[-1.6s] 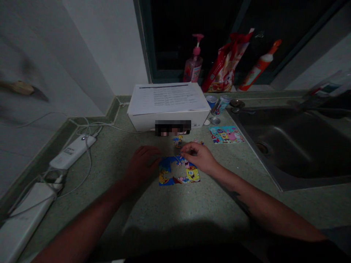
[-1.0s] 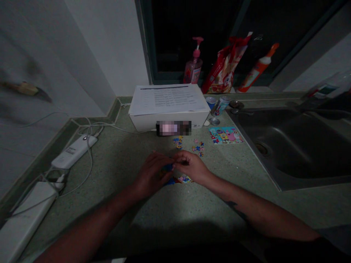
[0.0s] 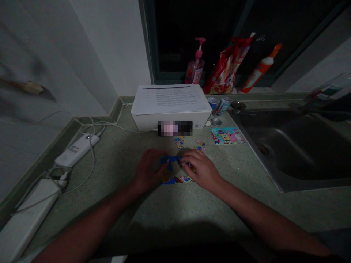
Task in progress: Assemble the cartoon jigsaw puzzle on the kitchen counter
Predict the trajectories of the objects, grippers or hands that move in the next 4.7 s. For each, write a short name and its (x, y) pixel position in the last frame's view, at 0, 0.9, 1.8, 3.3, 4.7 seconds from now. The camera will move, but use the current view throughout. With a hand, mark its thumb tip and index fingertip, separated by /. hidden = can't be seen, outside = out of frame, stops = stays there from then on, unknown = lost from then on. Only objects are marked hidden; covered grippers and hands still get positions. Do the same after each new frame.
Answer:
small blue jigsaw piece: (180, 161) (176, 162) (176, 165) (188, 161) (187, 161)
left hand: (168, 162)/(168, 155) (166, 157)/(167, 151) (176, 169)/(177, 161) (164, 161)/(166, 153) (164, 161)/(166, 154)
right hand: (183, 164)/(179, 164) (180, 168)/(175, 168) (179, 168)/(175, 162) (188, 163)/(186, 160) (187, 164)/(185, 162)

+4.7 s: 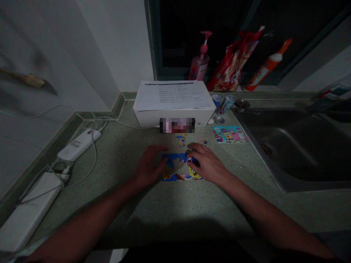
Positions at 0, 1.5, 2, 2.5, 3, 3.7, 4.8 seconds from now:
small blue jigsaw piece: (189, 159) (188, 159) (188, 159) (198, 149) (201, 147) stops
left hand: (166, 158)/(168, 151) (166, 158)/(168, 151) (166, 158)/(168, 151) (160, 153)/(162, 146) (155, 147)/(154, 142) stops
right hand: (189, 161)/(186, 159) (188, 162)/(185, 158) (188, 162)/(186, 160) (198, 148)/(195, 147) (204, 146)/(200, 142) (203, 148)/(197, 145) (208, 148)/(198, 140)

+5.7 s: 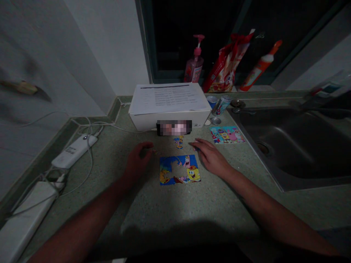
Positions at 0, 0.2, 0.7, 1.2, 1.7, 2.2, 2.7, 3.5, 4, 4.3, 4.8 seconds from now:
small pink patterned jigsaw piece: hidden hidden hidden hidden hidden (203, 148) (204, 148) (188, 157) (180, 167) (180, 168) (174, 167)
left hand: (152, 150)/(152, 145) (151, 150)/(151, 145) (151, 150)/(151, 145) (152, 150)/(152, 145) (151, 150)/(151, 145) (152, 150)/(152, 146) (152, 150)/(151, 146) (164, 161)/(166, 158) (179, 174)/(180, 174) (179, 174)/(181, 173) (173, 168)/(175, 168)
right hand: (200, 151)/(190, 144) (202, 151)/(191, 143) (201, 152)/(192, 143) (198, 152)/(191, 142) (201, 152)/(194, 142) (206, 149)/(197, 142) (205, 149)/(197, 143) (191, 161)/(186, 154) (182, 172)/(178, 161) (182, 173)/(178, 162) (196, 156)/(191, 154)

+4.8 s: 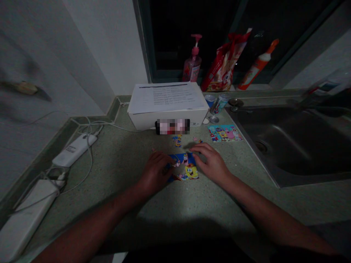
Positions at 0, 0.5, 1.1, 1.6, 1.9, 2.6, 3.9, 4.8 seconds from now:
small pink patterned jigsaw piece: (173, 165) (179, 164) stops
left hand: (172, 166)/(173, 166) (177, 166)/(181, 165) stops
right hand: (194, 154)/(189, 152) (193, 158)/(187, 156) (191, 160)/(186, 159) (191, 161)/(186, 160) (191, 160)/(186, 160) (191, 161)/(186, 160) (187, 166)/(184, 166) (185, 168)/(183, 167)

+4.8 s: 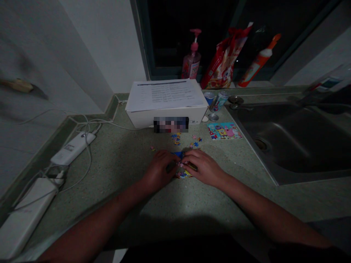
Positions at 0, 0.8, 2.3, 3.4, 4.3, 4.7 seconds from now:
left hand: (176, 166)/(179, 163) (175, 164)/(177, 159) (181, 169)/(177, 162) (180, 174)/(181, 164) (180, 170)/(178, 164) (180, 167)/(175, 162)
right hand: (183, 166)/(182, 166) (183, 166)/(182, 165) (180, 173)/(179, 168) (182, 167)/(184, 169) (180, 169)/(182, 171) (181, 172)/(178, 167)

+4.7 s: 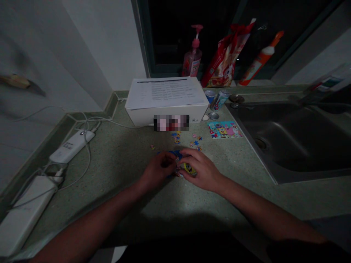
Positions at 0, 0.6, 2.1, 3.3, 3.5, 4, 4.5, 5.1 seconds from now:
small pink patterned jigsaw piece: (178, 164) (178, 163) (178, 161) (179, 161) (185, 155) (201, 142) (204, 145) (204, 146)
left hand: (180, 166)/(175, 161) (182, 166)/(175, 160) (169, 159)/(171, 154) (168, 157)/(170, 153) (160, 149)/(161, 145) (142, 145)/(142, 141) stops
right hand: (181, 170)/(178, 165) (181, 169)/(178, 166) (181, 164)/(180, 162) (182, 163)/(180, 161) (188, 157)/(186, 154) (204, 144)/(202, 141) (207, 147)/(205, 145) (207, 148)/(204, 147)

